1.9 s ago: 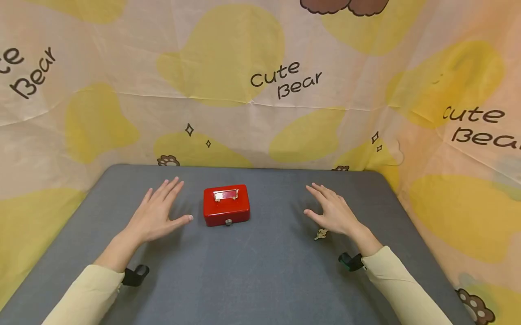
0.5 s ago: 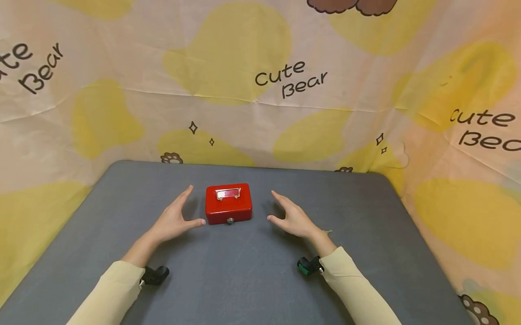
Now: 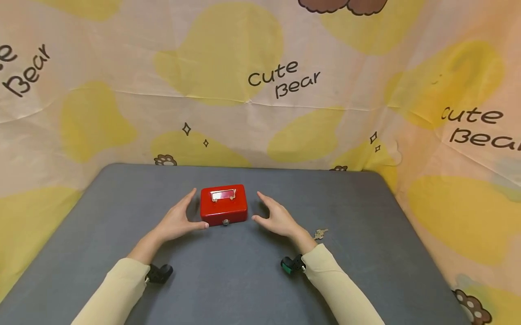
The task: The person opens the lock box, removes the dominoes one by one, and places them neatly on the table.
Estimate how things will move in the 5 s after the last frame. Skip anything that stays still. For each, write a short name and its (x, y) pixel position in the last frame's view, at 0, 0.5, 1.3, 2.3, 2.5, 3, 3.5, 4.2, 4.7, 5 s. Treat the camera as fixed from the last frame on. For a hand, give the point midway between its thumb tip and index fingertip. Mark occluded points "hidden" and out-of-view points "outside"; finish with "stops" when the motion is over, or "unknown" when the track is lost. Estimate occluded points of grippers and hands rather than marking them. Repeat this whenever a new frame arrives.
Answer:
red metal lock box: (224, 205) (224, 205) (223, 204) (236, 208) (240, 209) (250, 212) (257, 215) stops
left hand: (198, 207) (203, 207) (204, 207) (216, 211) (220, 211) (230, 214) (237, 216) (238, 214) (237, 210) (237, 210)
right hand: (252, 206) (243, 206) (240, 206) (252, 211) (256, 211) (266, 214) (272, 214) (272, 212) stops

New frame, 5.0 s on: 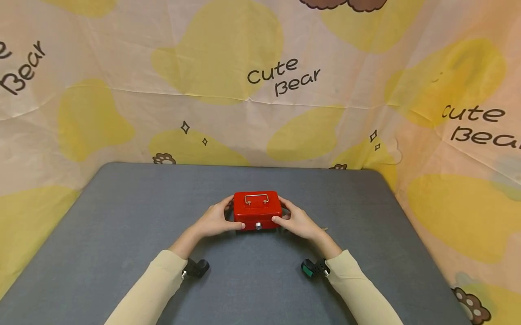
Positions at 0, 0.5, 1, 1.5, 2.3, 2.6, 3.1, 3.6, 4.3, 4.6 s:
red metal lock box: (257, 210) (258, 209) (258, 208) (256, 207) (252, 206) (250, 203) (249, 203) (246, 203) (242, 202) (242, 202)
small silver keys on a ring: (323, 229) (323, 229) (323, 229) (323, 229) (323, 229) (323, 229) (323, 229) (323, 229) (323, 229) (313, 233)
left hand: (236, 209) (236, 206) (237, 205) (236, 206) (233, 207) (231, 206) (232, 205) (229, 206) stops
right hand: (272, 208) (272, 205) (272, 203) (270, 201) (270, 201) (278, 204) (295, 211) (311, 221) (318, 230) (315, 232)

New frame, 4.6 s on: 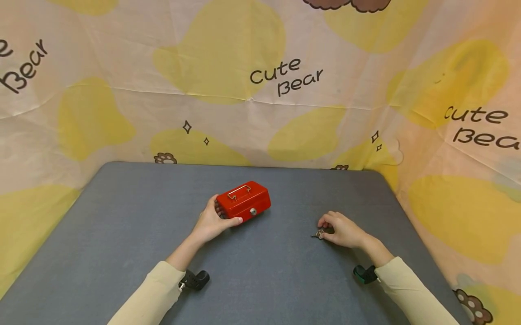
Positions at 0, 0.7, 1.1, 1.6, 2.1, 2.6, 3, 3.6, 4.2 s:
small silver keys on a ring: (319, 234) (317, 234) (317, 233) (312, 228) (312, 225) (309, 219) (306, 216) (298, 214) (293, 219)
right hand: (317, 233) (316, 237) (316, 235) (311, 228) (309, 228) (306, 219) (303, 215) (295, 213) (289, 214)

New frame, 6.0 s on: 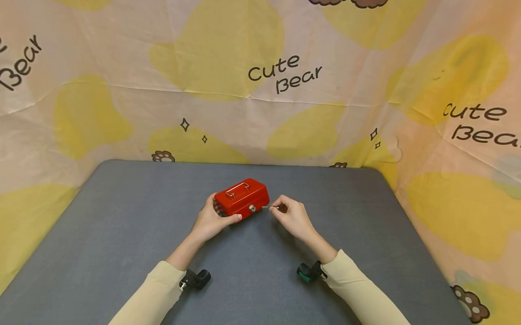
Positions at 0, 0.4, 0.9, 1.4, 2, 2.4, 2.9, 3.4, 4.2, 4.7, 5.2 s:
small silver keys on a ring: (271, 208) (264, 209) (261, 209) (260, 210) (259, 210) (257, 209) (257, 209) (257, 209) (254, 219) stops
right hand: (268, 210) (261, 212) (259, 211) (258, 212) (256, 213) (254, 211) (253, 211) (254, 213) stops

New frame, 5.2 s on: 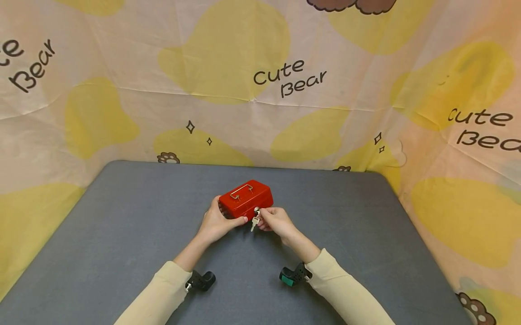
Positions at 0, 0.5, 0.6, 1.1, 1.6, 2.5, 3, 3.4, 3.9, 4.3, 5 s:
red metal lock box: (246, 201) (246, 201) (246, 201) (246, 201) (247, 201) (247, 202) (252, 208) (254, 211) (258, 215) (260, 220) (261, 223)
small silver keys on a ring: (256, 219) (257, 219) (258, 217) (261, 214) (260, 214) (260, 216) (261, 222) (263, 225) (264, 232) (264, 237) (262, 246)
right hand: (255, 217) (255, 215) (255, 215) (268, 203) (270, 195) (262, 197) (265, 201) (268, 204) (272, 209) (274, 214) (276, 220)

